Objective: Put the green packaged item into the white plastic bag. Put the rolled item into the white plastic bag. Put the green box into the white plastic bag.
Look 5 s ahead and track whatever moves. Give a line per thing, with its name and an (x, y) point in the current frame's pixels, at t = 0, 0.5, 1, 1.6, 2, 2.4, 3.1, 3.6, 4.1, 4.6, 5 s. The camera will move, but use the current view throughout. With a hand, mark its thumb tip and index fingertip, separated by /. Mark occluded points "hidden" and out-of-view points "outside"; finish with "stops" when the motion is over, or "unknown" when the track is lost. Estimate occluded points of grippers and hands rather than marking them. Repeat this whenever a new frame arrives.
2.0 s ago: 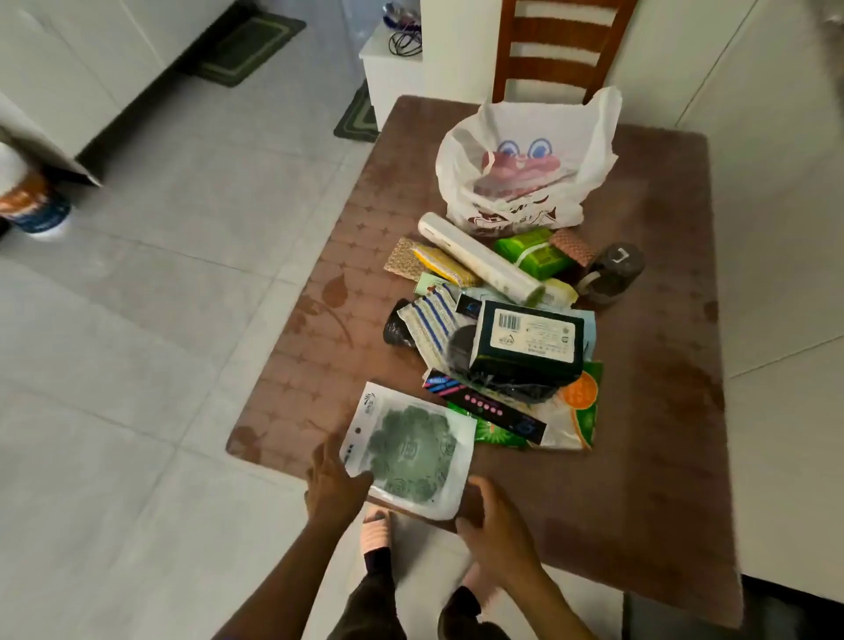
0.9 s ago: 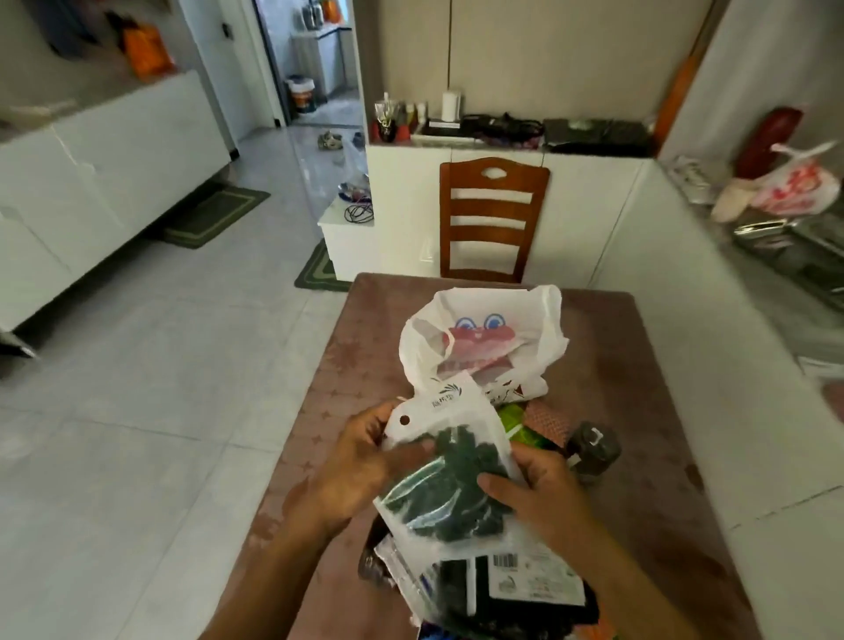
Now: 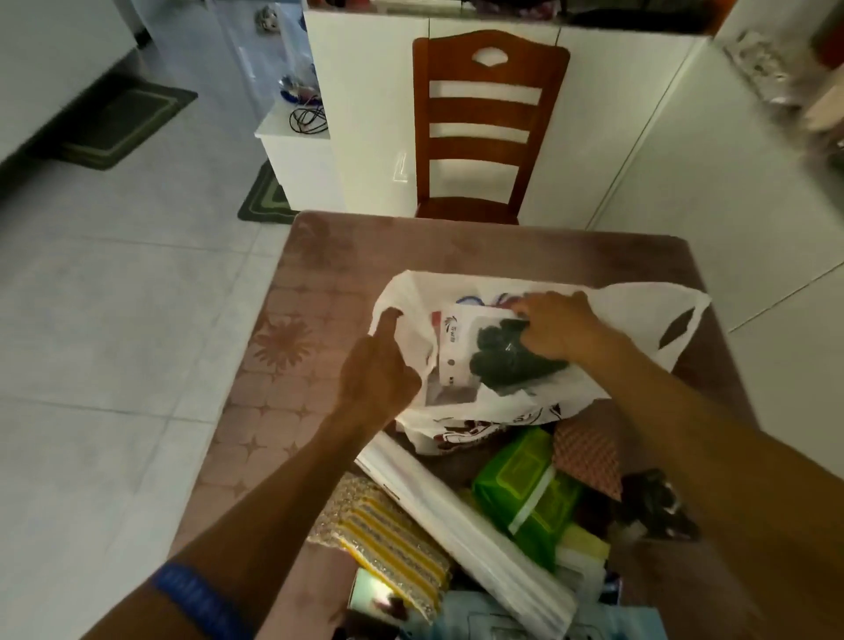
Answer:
white Dove plastic bag: (514, 363) (503, 347) (502, 342) (470, 357) (475, 360) (498, 350) (523, 357) (523, 356) (529, 348) (504, 353) (496, 353)
white pouch with dark green item: (498, 351) (483, 360) (483, 360) (483, 360) (483, 360) (483, 360) (483, 360) (483, 360) (483, 360) hidden hidden
long white roll: (464, 534) (451, 531) (540, 542) (599, 348) (451, 315) (494, 382) (537, 407) stops
bright green soft pack: (527, 495) (527, 495) (527, 495) (527, 495) (527, 495) (527, 495) (515, 502) (517, 517) (504, 363) (538, 358) (538, 358)
dark cylindrical container: (655, 505) (655, 505) (655, 505) (655, 505) (655, 505) (655, 505) (655, 505) (655, 505) (655, 505) (655, 505) (640, 494)
left hand: (402, 370)/(400, 308) (448, 408)/(421, 401) (451, 385)/(422, 379) (459, 412)/(421, 408) (358, 299)/(374, 280) (401, 254)/(403, 187) (407, 336)/(399, 288) (406, 343)/(420, 292) (425, 339)/(455, 271) (436, 375)/(444, 300) (447, 395)/(445, 316)
right hand: (525, 329)/(498, 306) (476, 535)/(475, 507) (541, 619)/(543, 562) (551, 472)/(546, 399) (475, 365)/(476, 316) (524, 401)/(522, 349) (549, 525)/(515, 462) (517, 528)/(505, 449) (510, 397)/(496, 320) (606, 419)/(602, 410) (619, 509)/(655, 462)

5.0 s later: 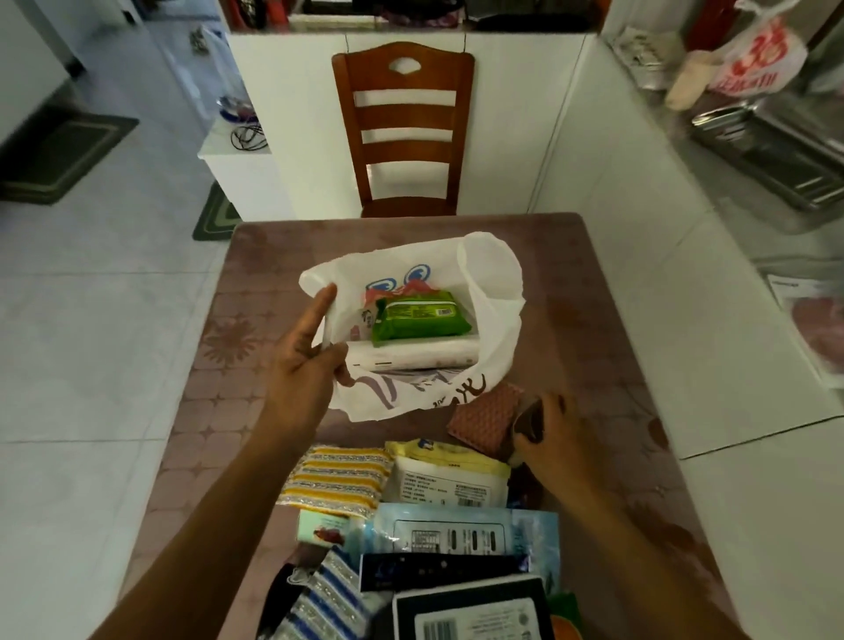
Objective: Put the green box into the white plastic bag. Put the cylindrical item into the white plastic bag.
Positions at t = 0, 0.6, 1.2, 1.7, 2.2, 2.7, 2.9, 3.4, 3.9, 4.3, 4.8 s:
white Dove plastic bag: (419, 330) (408, 316) (414, 319) (424, 320) (418, 321) (406, 339) (402, 333) (397, 328) (385, 336) (387, 328) (401, 330)
dark cylindrical container: (531, 425) (380, 307) (349, 328) stops
reddish-brown sponge: (484, 418) (484, 418) (484, 418) (465, 423) (439, 316) (364, 353) stops
yellow striped sponge: (336, 480) (336, 480) (336, 480) (336, 480) (336, 480) (331, 481) (332, 476) (411, 308) (414, 350) stops
beige woven sponge: (284, 474) (284, 474) (284, 474) (284, 474) (284, 474) (284, 474) (284, 474) (284, 474) (273, 475) (282, 446) (401, 310)
left hand: (339, 350)/(331, 290) (304, 328)/(302, 265) (316, 336)/(314, 276) (314, 350)/(313, 297) (313, 348)/(312, 292) (270, 371)/(274, 312) (264, 376)/(270, 315) (270, 357)/(269, 297) (256, 349)/(258, 289) (280, 344)/(273, 283) (302, 357)/(295, 289)
right hand: (509, 436)/(537, 396) (366, 297)/(395, 274) (493, 415)/(485, 420) (482, 446)/(468, 385) (448, 337)/(454, 305) (348, 514)/(344, 451) (346, 503)/(351, 464) (426, 338)/(431, 289) (298, 480)/(302, 434) (308, 452)/(315, 428) (420, 360)/(426, 313)

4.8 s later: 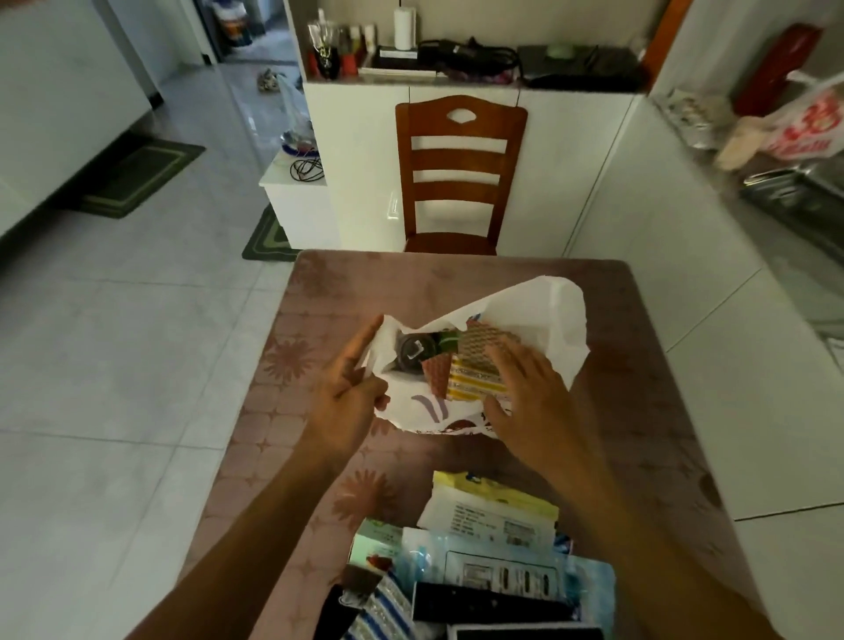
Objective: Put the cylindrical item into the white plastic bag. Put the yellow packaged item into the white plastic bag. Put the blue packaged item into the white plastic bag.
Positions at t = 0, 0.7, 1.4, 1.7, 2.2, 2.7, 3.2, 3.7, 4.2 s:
white Dove plastic bag: (475, 363) (478, 373) (478, 375) (477, 372) (482, 377) (496, 388) (493, 400) stops
beige woven sponge: (483, 346) (486, 378) (486, 378) hidden hidden hidden hidden hidden hidden
light blue flat packet: (504, 570) (472, 560) (489, 346) (444, 372) stops
yellow and white wipes pack: (491, 511) (491, 511) (491, 511) (491, 511) (482, 530) (480, 363) (507, 382) stops
black item in clear packet with neon header: hidden hidden (559, 547) (559, 547) (559, 547) (559, 547) (476, 523) (475, 518) (493, 396)
left hand: (380, 380)/(381, 318) (374, 402)/(375, 342) (362, 371)/(352, 284) (381, 395)/(371, 308) (375, 393)/(355, 307) (400, 370)/(378, 270) (397, 403)/(380, 309) (400, 399)/(384, 305) (416, 383)/(401, 291)
right hand: (484, 392)/(491, 348) (482, 543)/(490, 532) (496, 382)/(499, 355) (480, 424)/(476, 409) (485, 562)/(481, 503) (502, 380)/(502, 332) (492, 519)/(491, 502) (493, 527)/(486, 511) (522, 416)/(524, 387)

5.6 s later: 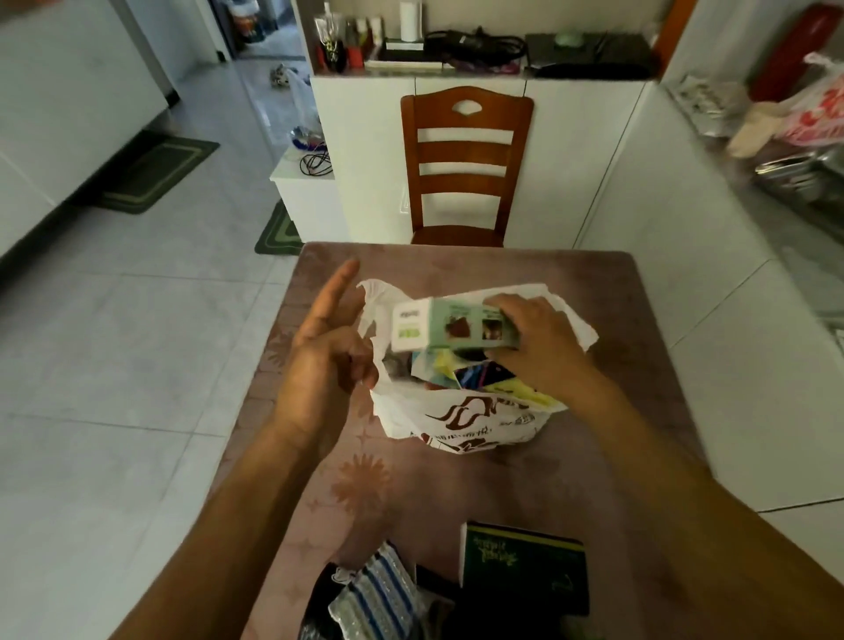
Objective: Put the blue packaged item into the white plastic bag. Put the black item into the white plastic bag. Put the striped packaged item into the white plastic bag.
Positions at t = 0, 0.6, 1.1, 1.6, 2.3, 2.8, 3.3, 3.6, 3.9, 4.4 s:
white Dove plastic bag: (472, 383) (478, 383) (475, 381) (471, 428) (460, 456) (467, 447) (478, 439) stops
long light green box: (462, 326) (452, 402) stops
dark green tissue pack: (524, 567) (524, 567) (524, 567) (502, 576) (476, 324) (523, 408) stops
black item in clear packet with neon header: (437, 585) (437, 585) (437, 585) (437, 585) (437, 585) (437, 585) (495, 542) (497, 538) (495, 539) (546, 572)
left hand: (370, 352)/(364, 266) (376, 339)/(367, 289) (335, 277)/(342, 236) (361, 398)/(355, 318) (320, 395)/(330, 304) (342, 416)/(338, 315) (361, 418)/(358, 322) (362, 413)/(357, 320) (367, 411)/(361, 320) (358, 411)/(351, 320)
right hand: (490, 360)/(484, 315) (581, 345)/(605, 336) (635, 248)/(617, 238) (514, 584)/(502, 525) (489, 401)/(495, 313) (493, 544)/(490, 536) (501, 580)/(508, 530) (509, 586)/(535, 508) (511, 574)/(528, 532) (576, 578)/(579, 570)

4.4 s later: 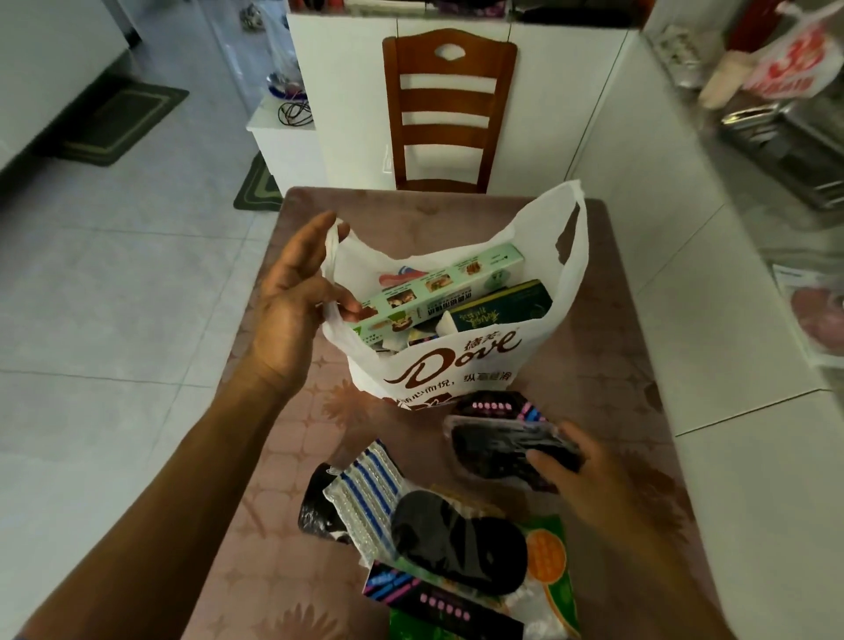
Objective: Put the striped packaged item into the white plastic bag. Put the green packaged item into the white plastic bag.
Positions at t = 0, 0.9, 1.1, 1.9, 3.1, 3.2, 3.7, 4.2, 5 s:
black item in clear packet with neon header: (508, 442) (456, 312) (450, 308) (450, 308) (450, 308) hidden hidden hidden hidden
black item in clear packet with neon header: (452, 565) (452, 565) (452, 565) (466, 214) (389, 328) stops
blue striped sponge: (365, 499) (365, 499) (365, 499) (365, 499) (493, 392) (468, 302) (362, 356) (362, 356) hidden
black roll of bags: (320, 503) (320, 503) (320, 503) (320, 503) (320, 503) (320, 503) (320, 503) (374, 484) (399, 348)
left hand: (350, 299)/(341, 225) (343, 317)/(339, 241) (344, 319)/(339, 246) (331, 312)/(330, 235) (333, 318)/(337, 248) (332, 313)/(339, 246) (312, 321)/(320, 257) (329, 315)/(335, 251) (336, 290)/(337, 224)
right hand: (532, 447)/(534, 439) (508, 296)/(491, 280) (448, 486)/(439, 453) (512, 235)/(503, 211) (506, 404)/(519, 376) (489, 330)/(502, 298) (369, 442)/(367, 422) (371, 512)/(383, 458) (410, 367)/(407, 330)

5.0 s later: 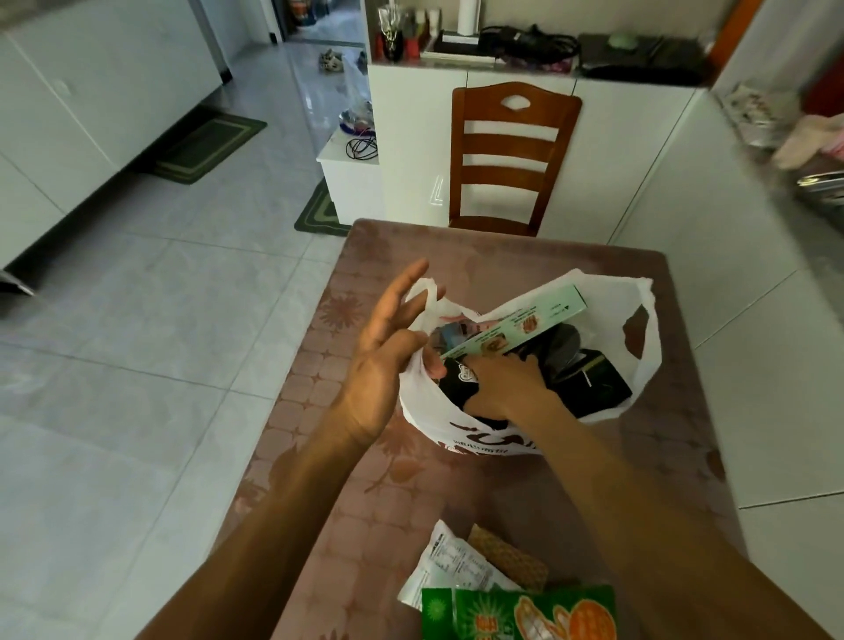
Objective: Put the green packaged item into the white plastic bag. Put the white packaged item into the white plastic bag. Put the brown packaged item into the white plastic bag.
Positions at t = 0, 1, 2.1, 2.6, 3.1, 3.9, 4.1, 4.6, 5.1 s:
white Dove plastic bag: (527, 369) (535, 398) (534, 390) (545, 389) (537, 389) (534, 383) (520, 380) (537, 348) (544, 379)
black roll of bags: (462, 387) (481, 427) stops
green packet of disposable gloves: (520, 616) outside (521, 371) (527, 384) stops
small white printed packet: (448, 567) (448, 567) (448, 567) (448, 567) (461, 581) (496, 357) (496, 355) (496, 355) hidden
tan brown sponge: (509, 557) (509, 557) (509, 557) (509, 557) (500, 554) (541, 370) (550, 368) stops
left hand: (423, 332)/(428, 270) (413, 385)/(426, 330) (418, 346)/(403, 274) (440, 374)/(438, 306) (423, 363)/(400, 285) (427, 354)/(407, 277) (418, 349)/(403, 278) (418, 194)/(385, 116) (439, 272)/(417, 192)
right hand: (468, 405)/(465, 368) (473, 602)/(475, 541) (575, 390)/(555, 356) (540, 436)/(530, 407) (470, 601)/(487, 556) (540, 353)/(544, 333) (604, 353)/(649, 317) (715, 184)/(700, 168) (702, 274)/(686, 267)

